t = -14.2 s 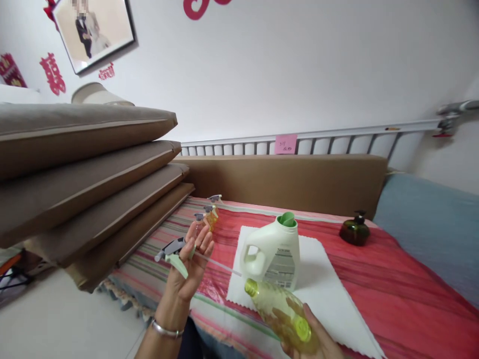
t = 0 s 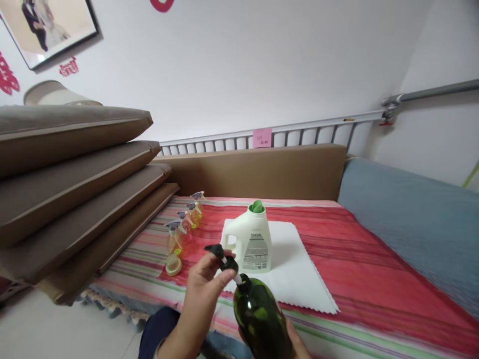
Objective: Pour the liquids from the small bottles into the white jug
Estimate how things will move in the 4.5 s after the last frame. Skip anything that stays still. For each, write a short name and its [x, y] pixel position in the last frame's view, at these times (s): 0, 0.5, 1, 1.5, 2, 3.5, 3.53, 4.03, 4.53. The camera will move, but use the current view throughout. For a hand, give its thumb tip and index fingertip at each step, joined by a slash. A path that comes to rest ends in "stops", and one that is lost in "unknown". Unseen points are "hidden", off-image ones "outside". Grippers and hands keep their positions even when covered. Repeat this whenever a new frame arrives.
white detergent jug: [250, 241] [250, 241] [250, 241] [249, 242] [264, 244] [266, 244] [266, 244] [259, 244] [249, 245]
dark green bottle: hidden hidden [303, 257] [315, 246] [345, 218] [324, 201] [322, 200] [273, 199] [255, 196]
black pump head with tube: [223, 258] [202, 241] [200, 246] [225, 230] [243, 226] [247, 227] [247, 227] [238, 230] [229, 233]
left hand: [233, 270]/[228, 254] [205, 244]/[201, 234] [205, 237]/[203, 238] [231, 237]/[230, 226] [245, 234]/[247, 222] [246, 235]/[251, 224] [245, 235]/[250, 224] [239, 239]/[242, 225] [232, 242]/[232, 232]

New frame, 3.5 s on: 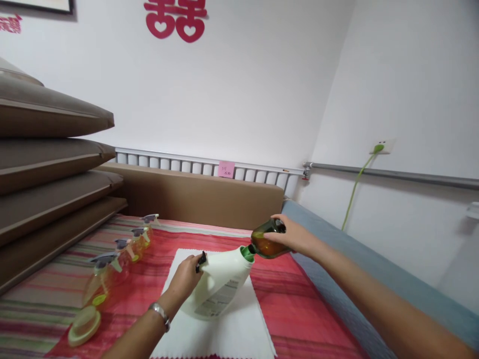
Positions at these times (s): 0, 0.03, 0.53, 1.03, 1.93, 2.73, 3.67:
white detergent jug: [218, 283] [218, 283] [210, 284] [200, 285] [200, 279] stops
dark green bottle: [270, 239] [269, 238] [231, 235] [214, 230] [202, 354] [178, 347] outside
black pump head with tube: [201, 262] [200, 262] [191, 265] [179, 269] [128, 269] [148, 296] [140, 293]
left hand: [198, 271]/[205, 259] [198, 271]/[205, 258] [189, 277]/[196, 259] [181, 281]/[184, 267] [148, 256]/[144, 245] [158, 287]/[169, 282] [155, 290]/[161, 297]
right hand: [264, 233]/[269, 219] [262, 233]/[267, 218] [236, 246]/[218, 223] [215, 235]/[210, 211] [216, 334]/[199, 348] [198, 328]/[193, 321] [198, 347]/outside

